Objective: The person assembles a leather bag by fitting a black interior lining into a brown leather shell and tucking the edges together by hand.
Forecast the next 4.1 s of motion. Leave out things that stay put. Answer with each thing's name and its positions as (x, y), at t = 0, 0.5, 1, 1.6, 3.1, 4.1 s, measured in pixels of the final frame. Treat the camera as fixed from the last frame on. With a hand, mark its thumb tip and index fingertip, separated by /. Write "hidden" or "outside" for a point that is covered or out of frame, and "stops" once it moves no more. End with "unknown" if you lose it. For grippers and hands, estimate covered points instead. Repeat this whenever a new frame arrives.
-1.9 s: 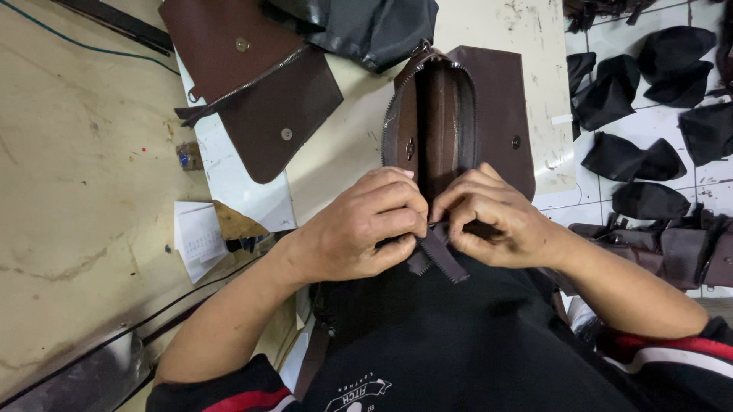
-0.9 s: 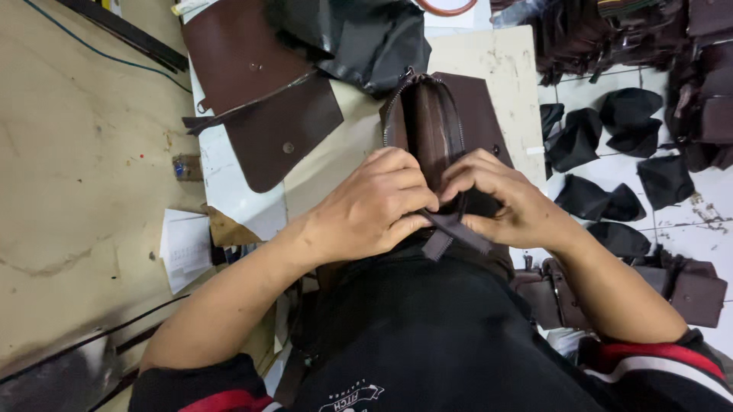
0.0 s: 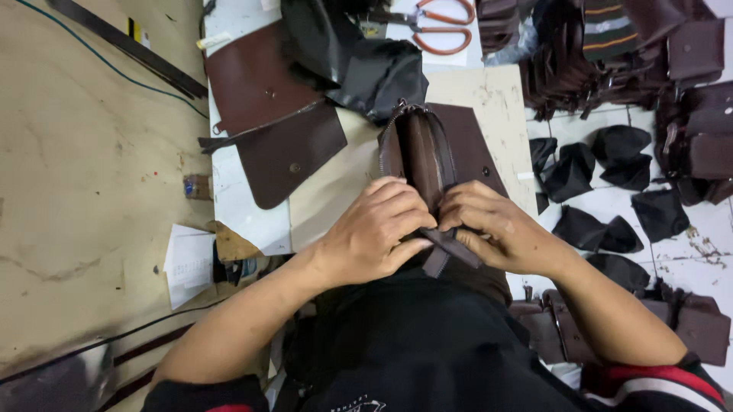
brown leather bag shell: (433, 172) (445, 190) (441, 192) (443, 190) (448, 151) (424, 180)
left hand: (428, 239)/(433, 224) (395, 134)/(394, 124) (379, 155)/(383, 136) (376, 155)/(380, 141) (383, 181)/(383, 169) (438, 215)/(429, 205)
right hand: (447, 235)/(443, 231) (479, 308)/(464, 250) (478, 301)/(459, 247) (471, 299)/(455, 248) (474, 260)/(469, 194) (456, 214)/(442, 197)

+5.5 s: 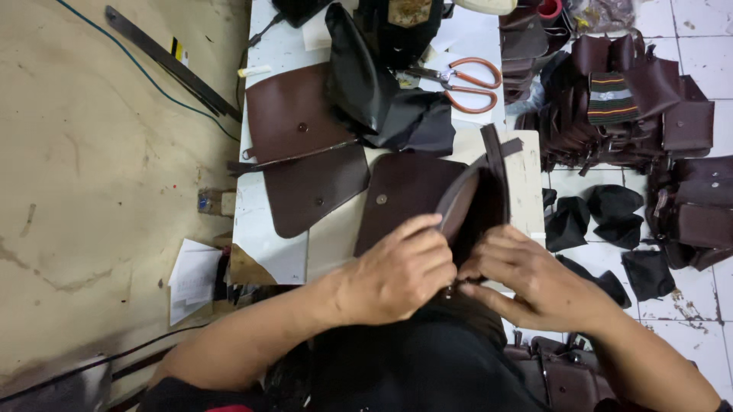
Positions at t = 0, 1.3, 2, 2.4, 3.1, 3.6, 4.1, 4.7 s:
brown leather bag shell: (441, 212) (418, 260) (418, 260) (418, 260) (418, 260) (418, 260) (442, 196) (459, 200)
black fabric lining: (357, 74) (527, 59) (608, 180) (455, 183) (484, 213) hidden hidden hidden
black fabric lining: (415, 121) (415, 121) (355, 93) stops
left hand: (448, 272)/(444, 277) (388, 209)/(389, 208) (353, 132)/(334, 124) (419, 185)/(413, 164) (450, 225)/(456, 216) (350, 305)/(315, 335) (421, 235)/(416, 239) (478, 277)/(459, 278)
right hand: (461, 292)/(461, 279) (624, 57)/(624, 35) (695, 195)/(705, 180) (481, 201)/(486, 188) unknown

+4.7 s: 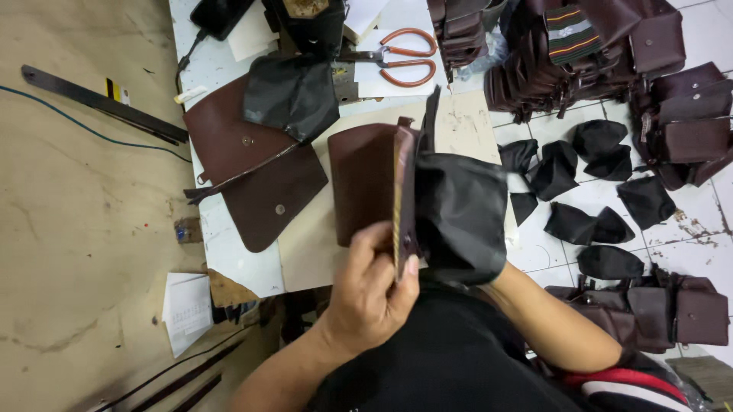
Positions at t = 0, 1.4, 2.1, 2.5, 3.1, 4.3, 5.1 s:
brown leather bag shell: (381, 189) hidden (391, 217) (397, 213) (390, 204) stops
left hand: (412, 261)/(401, 265) (301, 228)/(320, 191) (383, 146)/(390, 154) (411, 165)/(411, 126) (415, 123)/(409, 119) (413, 149)/(412, 130) (413, 146)/(414, 125)

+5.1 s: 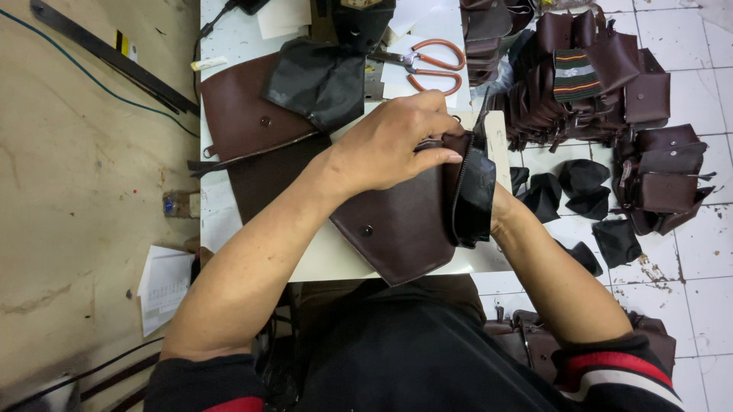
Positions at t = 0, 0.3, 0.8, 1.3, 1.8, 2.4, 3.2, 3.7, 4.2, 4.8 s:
brown leather bag shell: (403, 212) (403, 212) (403, 212) (411, 215) (411, 216) (411, 216) (410, 216) (388, 160) (392, 183) (372, 203)
black fabric lining: (475, 197) (474, 197) (474, 197) (478, 201) (478, 201) (477, 202) (475, 198) (441, 157) (423, 179) (406, 190)
left hand: (455, 156)/(458, 136) (455, 146)/(456, 138) (453, 143)/(450, 142) (452, 177)/(457, 172) (451, 175)/(455, 174) (458, 177)/(456, 169) (442, 149)/(458, 145) (433, 224)/(434, 227) (402, 242)/(408, 231) (409, 270)/(379, 263)
right hand: (457, 204)/(447, 192) (457, 203)/(447, 191) (456, 201)/(447, 192) (455, 199)/(446, 191) (456, 195)/(447, 189) (455, 190)/(446, 186) (436, 157)/(426, 157) (433, 160)/(423, 162) (450, 240)/(437, 242) (425, 241)/(414, 236)

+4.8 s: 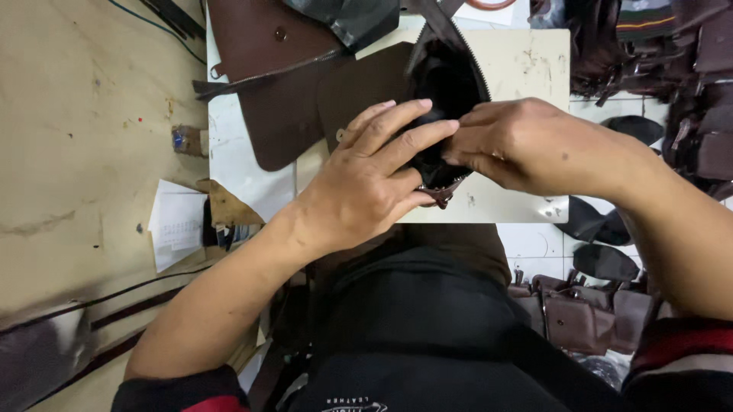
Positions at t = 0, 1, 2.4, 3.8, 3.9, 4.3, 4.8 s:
brown leather bag shell: (401, 114) (405, 109) (410, 115) (423, 112) (420, 107) (418, 106) (422, 112)
black fabric lining: (444, 97) (443, 97) (447, 102) (462, 101) (457, 98) (459, 94) (459, 101)
left hand: (440, 199)/(405, 188) (440, 196)/(415, 178) (443, 192)/(429, 182) (454, 198)/(436, 182) (446, 192)/(421, 181) (455, 198)/(436, 175) (460, 194)/(440, 179)
right hand: (463, 164)/(449, 160) (457, 179)/(436, 159) (474, 186)/(451, 180) (489, 130)/(492, 137) (476, 157)/(467, 149) (468, 172)/(462, 168) (472, 181)/(474, 181)

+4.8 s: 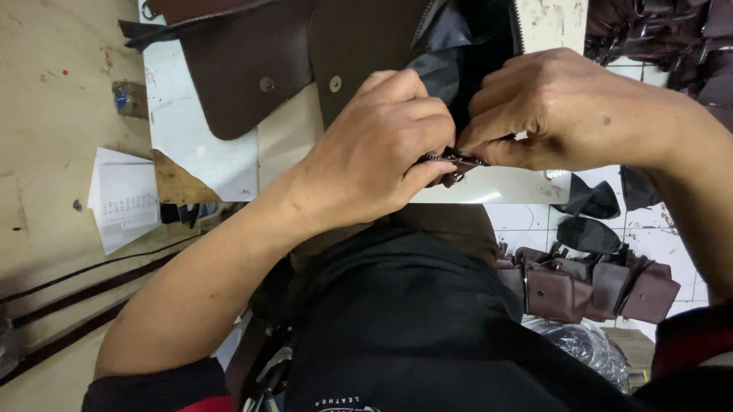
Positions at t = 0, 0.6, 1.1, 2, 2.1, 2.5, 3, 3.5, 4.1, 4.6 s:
brown leather bag shell: (412, 69) (414, 70) (417, 72) (420, 55) (424, 43) (471, 196) (449, 188) (436, 182) (439, 167) (428, 149)
black fabric lining: (460, 55) (461, 60) (461, 61) (476, 59) (484, 38) (511, 141) (483, 172) (470, 208) (467, 213) (464, 201)
left hand: (456, 175)/(433, 156) (454, 166)/(431, 159) (451, 168)/(451, 132) (456, 150)/(448, 149) (470, 159)/(462, 156) (488, 221)/(472, 213) (436, 220)/(426, 232) (384, 240)/(405, 248) (405, 253)/(411, 257) (416, 251)/(422, 255)
right hand: (472, 160)/(473, 159) (478, 168)/(469, 166) (487, 158)/(463, 151) (497, 149)/(485, 141) (513, 149)/(493, 128) (552, 198)/(510, 194) (536, 203)/(490, 184) (530, 266)/(493, 237) (497, 279)/(491, 267) (474, 232)/(477, 215)

